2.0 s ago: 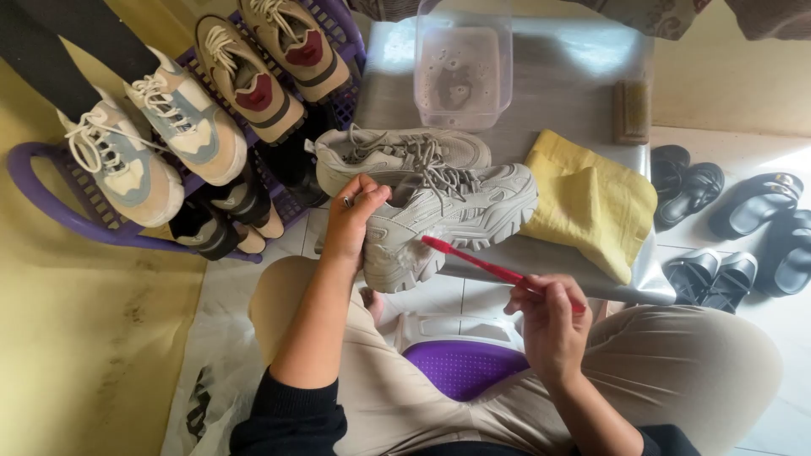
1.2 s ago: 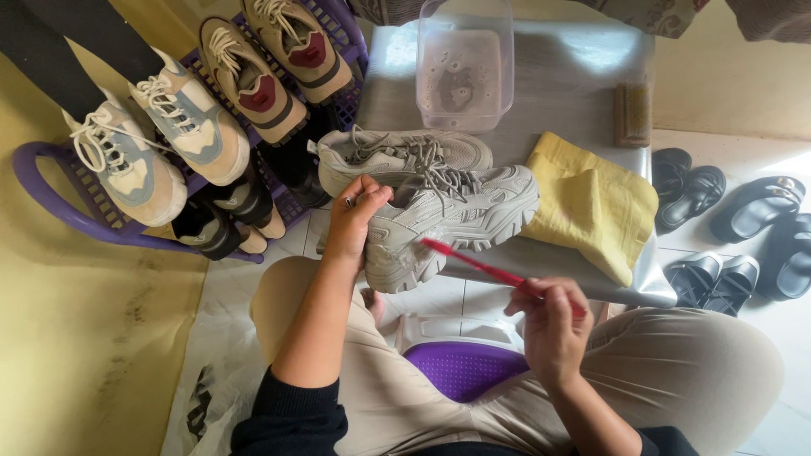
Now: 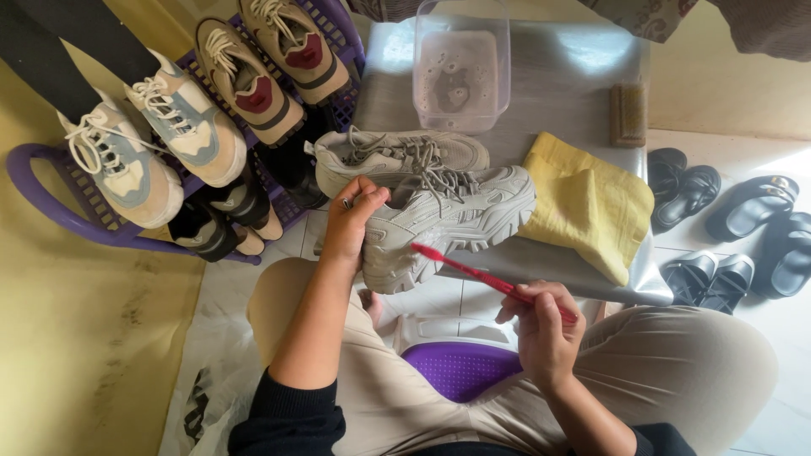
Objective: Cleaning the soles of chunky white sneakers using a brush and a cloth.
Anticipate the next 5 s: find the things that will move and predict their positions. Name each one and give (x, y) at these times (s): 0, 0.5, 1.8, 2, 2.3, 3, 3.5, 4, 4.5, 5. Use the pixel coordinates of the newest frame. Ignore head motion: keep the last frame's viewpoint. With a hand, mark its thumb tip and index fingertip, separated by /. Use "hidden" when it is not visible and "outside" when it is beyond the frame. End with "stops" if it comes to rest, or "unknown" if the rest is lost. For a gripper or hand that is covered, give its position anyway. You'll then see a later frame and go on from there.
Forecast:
red toothbrush: (493, 281) (511, 271) (494, 286) (500, 282) (497, 281) (505, 266) (518, 266) (538, 259) (558, 256) (556, 262)
right hand: (544, 294)/(522, 295) (564, 285)/(543, 284) (547, 287)/(524, 291) (555, 284)/(530, 288) (552, 288)/(526, 289) (557, 280)/(533, 275) (574, 276)/(549, 273) (594, 271)/(566, 269) (614, 270)/(589, 266) (612, 276)/(584, 273)

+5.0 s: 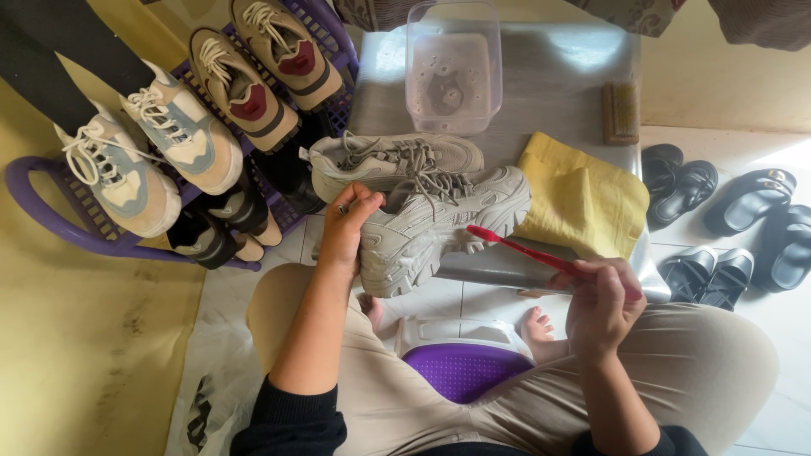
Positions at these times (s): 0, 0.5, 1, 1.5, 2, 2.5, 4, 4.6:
red toothbrush: (553, 261) (547, 267) (553, 262) (545, 268) (539, 263) (528, 267) stops
right hand: (609, 274)/(581, 271) (605, 275)/(574, 274) (610, 272)/(580, 270) (602, 272)/(571, 271) (596, 273)/(568, 274) (584, 273)/(557, 275) (569, 280)/(544, 277) (582, 278)/(557, 277)

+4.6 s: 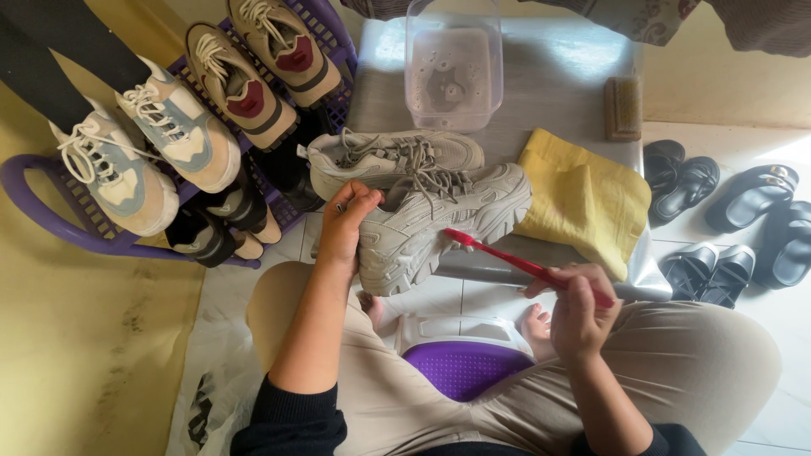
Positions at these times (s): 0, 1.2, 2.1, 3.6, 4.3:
red toothbrush: (527, 266) (523, 267) (530, 263) (519, 270) (550, 264)
right hand: (582, 278)/(556, 276) (573, 276)/(547, 275) (586, 270)/(557, 268) (570, 276)/(542, 275) (599, 267)/(574, 271)

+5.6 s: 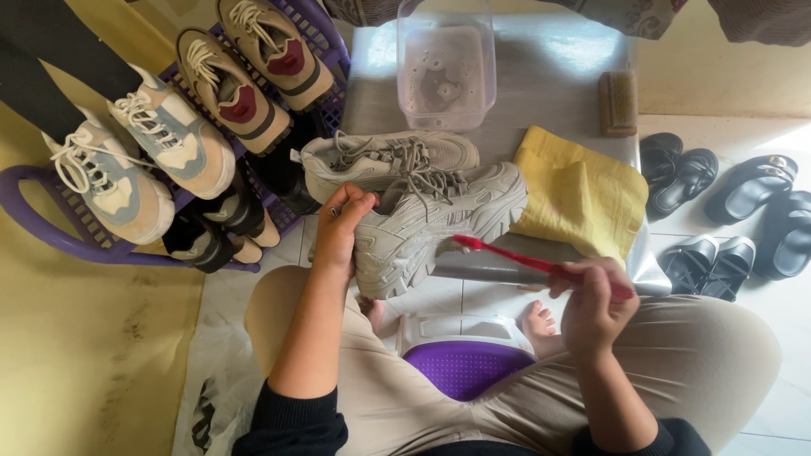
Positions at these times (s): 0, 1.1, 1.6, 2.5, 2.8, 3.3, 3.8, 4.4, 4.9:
red toothbrush: (542, 265) (529, 264) (518, 266) (525, 267) (540, 265) (535, 267) (530, 268) (519, 264) (492, 271)
right hand: (595, 267)/(569, 269) (579, 268)/(552, 271) (568, 273)/(542, 273) (575, 275)/(546, 274) (595, 272)/(565, 271) (590, 276)/(559, 272) (587, 281)/(558, 279) (573, 279)/(548, 278) (547, 276)/(524, 278)

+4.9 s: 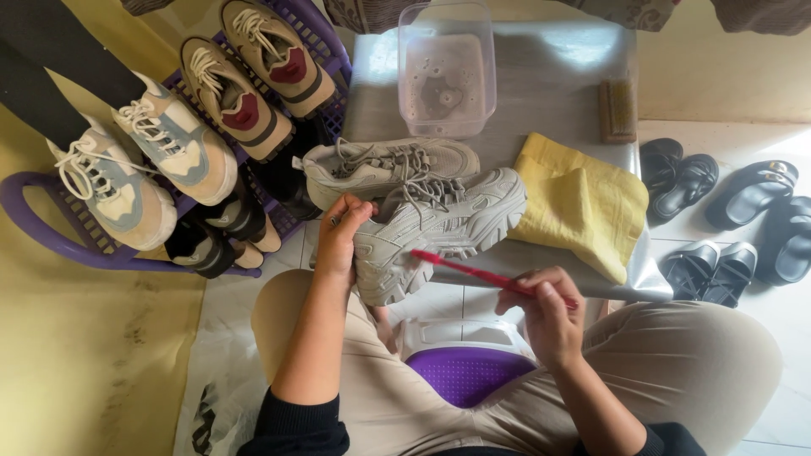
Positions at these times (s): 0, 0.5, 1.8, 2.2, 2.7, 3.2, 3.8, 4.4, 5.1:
chunky off-white sneaker: (436, 229) (437, 227) (436, 229) (436, 230) (436, 230) (436, 229) (438, 231) (440, 235) (452, 239)
red toothbrush: (493, 279) (477, 289) (535, 238) (531, 121) (460, 107) (467, 105) stops
yellow cloth: (580, 204) (580, 204) (580, 204) (580, 204) (580, 204) (580, 204) (585, 211) (501, 270) (432, 349)
left hand: (368, 204)/(361, 216) (368, 207)/(359, 222) (368, 204)/(360, 215) (370, 202)/(363, 215) (373, 203)/(367, 215) (372, 202)/(365, 213) (374, 207)/(360, 223) (383, 213)/(363, 234) (391, 224)/(372, 243)
right hand: (548, 283)/(524, 285) (526, 294)/(508, 301) (595, 257)/(582, 247) (620, 128)/(593, 126) (495, 88)/(492, 96) (557, 93)/(560, 97) (617, 235)/(627, 235) (482, 261)/(496, 222) (455, 339)/(453, 330)

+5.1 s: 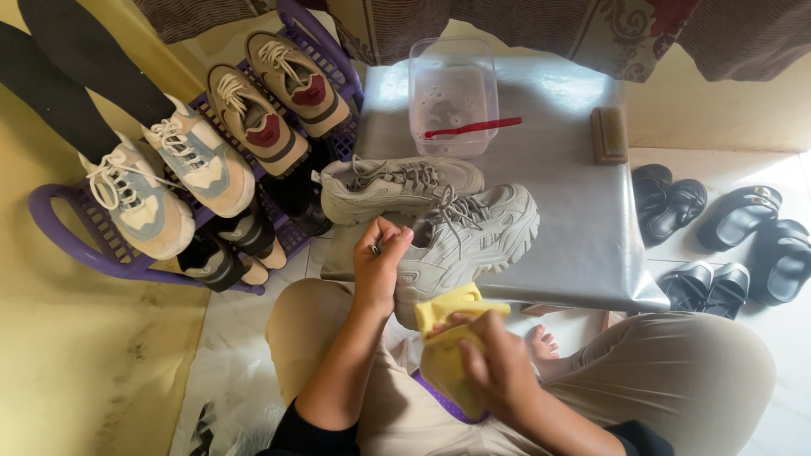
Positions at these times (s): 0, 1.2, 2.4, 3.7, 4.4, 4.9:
chunky off-white sneaker: (464, 247) (466, 248) (479, 242) (487, 246) (488, 241) (490, 233)
yellow cloth: (456, 336) (483, 293) (448, 355) (622, 273) (598, 213) (669, 220)
left hand: (407, 233)/(389, 251) (415, 234)/(395, 251) (431, 235)/(409, 254) (455, 257)/(438, 266) (500, 281)/(481, 250) (482, 236)/(469, 234)
right hand: (467, 343)/(465, 334) (463, 311)/(479, 317) (443, 367)/(453, 363) (611, 272)/(648, 257) (592, 241)/(616, 190) (708, 246)/(710, 227)

